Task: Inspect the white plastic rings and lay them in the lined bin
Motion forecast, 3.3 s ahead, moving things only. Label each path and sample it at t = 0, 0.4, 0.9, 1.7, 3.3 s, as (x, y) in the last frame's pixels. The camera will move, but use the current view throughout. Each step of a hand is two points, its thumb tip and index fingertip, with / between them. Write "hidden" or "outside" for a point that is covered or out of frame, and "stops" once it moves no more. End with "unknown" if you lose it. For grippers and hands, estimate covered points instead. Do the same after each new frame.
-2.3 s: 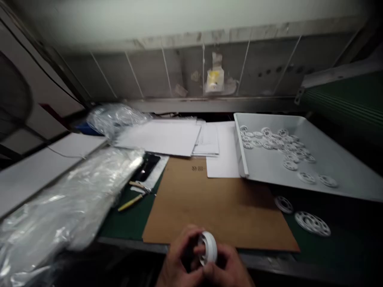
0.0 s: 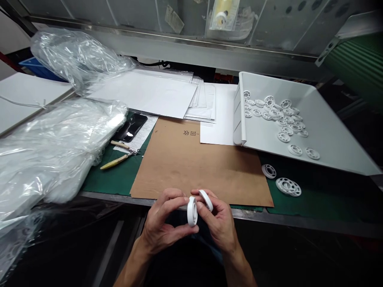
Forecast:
white plastic ring: (192, 212) (185, 207) (181, 203) (185, 206) (184, 208)
white plastic ring: (206, 200) (204, 203) (203, 202) (207, 202) (205, 209)
left hand: (197, 226)/(190, 203) (192, 230)/(180, 197) (182, 217)/(178, 200) (186, 216)/(182, 206) (184, 212)/(182, 197)
right hand: (196, 203)/(189, 201) (193, 204)/(186, 206) (193, 204)/(185, 198) (198, 203)/(192, 205) (189, 218)/(191, 223)

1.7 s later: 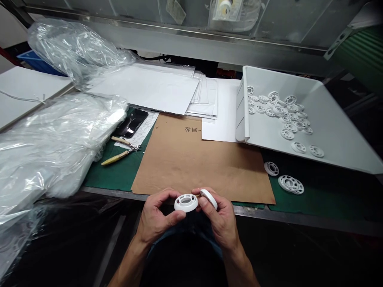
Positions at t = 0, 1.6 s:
left hand: (187, 212)/(183, 202) (185, 208)/(183, 193)
right hand: (199, 199)/(193, 202) (190, 215)/(192, 219)

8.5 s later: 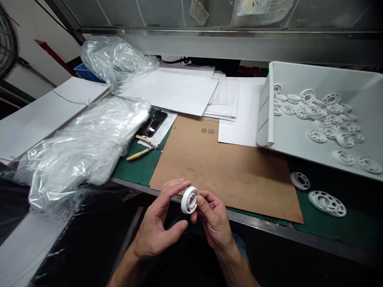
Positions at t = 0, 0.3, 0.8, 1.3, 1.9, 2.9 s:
left hand: (187, 216)/(187, 185) (186, 223)/(189, 195) (179, 212)/(185, 197) (187, 214)/(186, 192) (189, 220)/(188, 196) (185, 211)/(186, 195)
right hand: (197, 196)/(191, 196) (196, 199)/(190, 197) (198, 201)/(195, 197) (196, 211)/(198, 203) (213, 204)/(202, 192) (193, 206)/(187, 201)

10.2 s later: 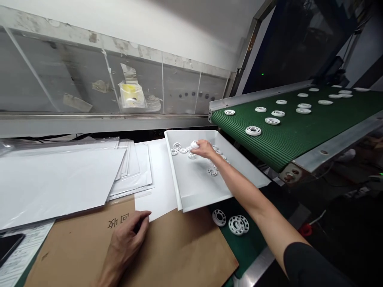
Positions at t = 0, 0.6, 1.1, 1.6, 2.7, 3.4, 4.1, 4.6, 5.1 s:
stack of white plastic rings: (194, 146) (210, 169) (198, 154) (192, 151) outside outside outside outside outside
left hand: (149, 219)/(151, 218) (146, 220)/(150, 219) (146, 221)/(151, 220) (144, 223)/(150, 220) outside outside outside outside outside
right hand: (192, 154)/(195, 152) (210, 173)/(212, 171) (197, 158)/(200, 155) (188, 157)/(192, 156) outside outside outside outside outside

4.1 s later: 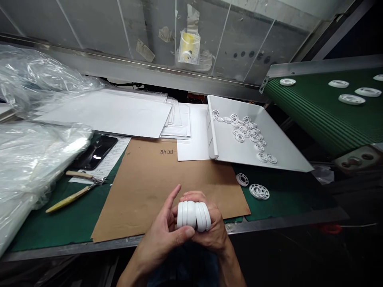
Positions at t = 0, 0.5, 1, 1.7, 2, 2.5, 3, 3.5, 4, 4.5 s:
stack of white plastic rings: (194, 216) (188, 215) (186, 214) (188, 215) (189, 215) (191, 215) (197, 214) (199, 215) (203, 215) (207, 206)
left hand: (193, 225)/(180, 186) (200, 224)/(181, 187) (201, 223)/(180, 187) (203, 224)/(182, 186) (202, 222)/(181, 186) (200, 225)/(177, 186) (188, 210)/(190, 195) (195, 228)/(187, 194) (191, 225)/(186, 200) (183, 216)/(180, 199)
right hand: (180, 237)/(183, 204) (179, 232)/(182, 196) (181, 227)/(182, 196) (181, 229)/(181, 202) (181, 229)/(185, 194) (180, 239)/(180, 210) (181, 231)/(188, 202) (185, 232)/(191, 203) (184, 234)/(194, 203) (188, 220)/(199, 197)

